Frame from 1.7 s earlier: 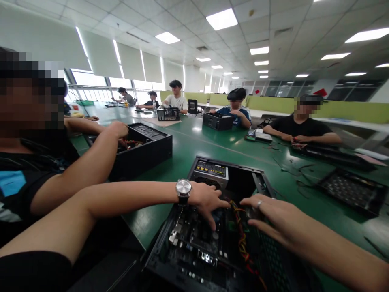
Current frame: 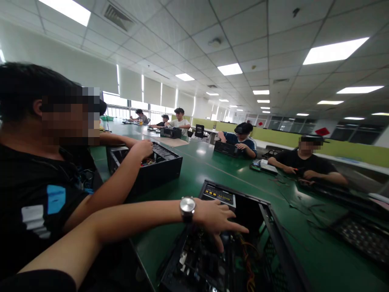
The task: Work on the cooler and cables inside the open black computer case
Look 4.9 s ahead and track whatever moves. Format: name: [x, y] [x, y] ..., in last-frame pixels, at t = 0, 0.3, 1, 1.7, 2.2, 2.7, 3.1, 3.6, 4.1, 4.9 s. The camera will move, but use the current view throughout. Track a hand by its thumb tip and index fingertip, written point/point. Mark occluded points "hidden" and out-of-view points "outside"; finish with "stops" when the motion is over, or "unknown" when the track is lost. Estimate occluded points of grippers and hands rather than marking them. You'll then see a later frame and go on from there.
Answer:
black computer case with dark round cooler: [228, 247] [186, 206] [143, 163] stops
black computer case with teal fan: [229, 149] [229, 149] [229, 149] [229, 149] [240, 180] [246, 228] [241, 237] [241, 237] [241, 237] [246, 244]
teal CPU cooler fan: hidden hidden hidden hidden [234, 173] [234, 173] [230, 220] [227, 199] [229, 203] [219, 195]

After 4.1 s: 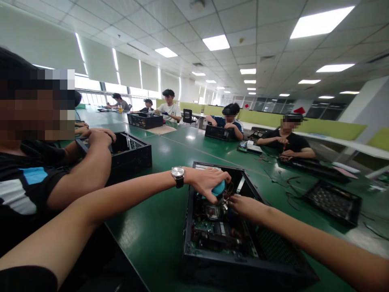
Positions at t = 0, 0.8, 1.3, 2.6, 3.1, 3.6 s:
black computer case with teal fan: [234, 223] [236, 229] [199, 190] [121, 161] stops
black computer case with yellow cables: [220, 133] [220, 133] [220, 133] [231, 156] [236, 187] [232, 232]
teal CPU cooler fan: [219, 188] [208, 183] [197, 178] [197, 178] [197, 178] hidden
left hand: [215, 204]/[230, 184] [245, 234]/[256, 205] [173, 229]/[197, 233] [234, 157]/[232, 152] [236, 193]/[229, 192] [209, 207]/[230, 210]
right hand: [242, 212]/[233, 211] [309, 248]/[297, 238] [243, 197]/[238, 194] unknown

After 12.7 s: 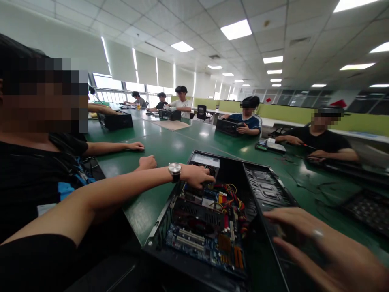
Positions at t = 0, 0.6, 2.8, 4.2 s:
black computer case with dark round cooler: [229, 127] [229, 127] [229, 127] [240, 248]
black computer case with silver drive cage: [219, 219] [156, 154] stops
left hand: [203, 188]/[216, 184] [198, 195]/[203, 187] [264, 204]/[269, 196] [232, 239]/[246, 219]

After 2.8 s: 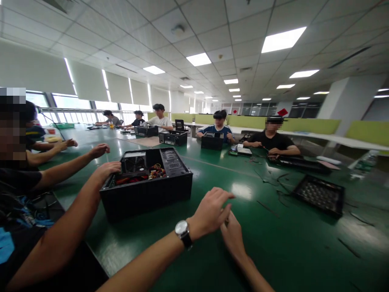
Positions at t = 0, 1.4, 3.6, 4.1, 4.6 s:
black computer case with dark round cooler: [212, 142] [216, 249] hidden [184, 193] [114, 176]
left hand: [232, 204]/[235, 196] [212, 245]/[222, 223] outside/[244, 281] [175, 282]/[184, 272] [190, 268]/[198, 257]
right hand: [226, 219]/[221, 218] [273, 254]/[256, 223] unknown

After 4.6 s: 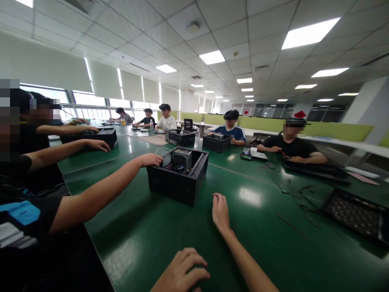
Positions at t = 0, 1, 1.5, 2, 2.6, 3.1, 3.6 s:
black computer case with teal fan: [217, 142] [227, 169] [231, 181] [235, 269] stops
teal CPU cooler fan: hidden hidden [225, 173] [225, 173] [223, 237] [217, 224] [220, 223]
left hand: outside/[210, 281] [226, 169]/[224, 162] [227, 187]/[223, 185] [227, 267]/[241, 239] [224, 263]/[239, 240] [226, 256]/[235, 226] [225, 250]/[233, 221]

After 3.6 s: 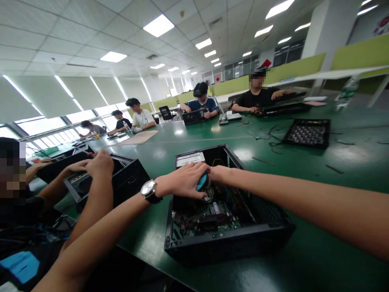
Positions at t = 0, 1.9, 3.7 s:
black computer case with yellow cables: [194, 117] [194, 117] [223, 201]
teal CPU cooler fan: [202, 181] [161, 156] hidden
left hand: [206, 196]/[209, 175] [214, 157]/[215, 147] [195, 195]/[221, 186]
right hand: [208, 184]/[206, 179] [214, 183]/[213, 180] [307, 162]/[294, 134]

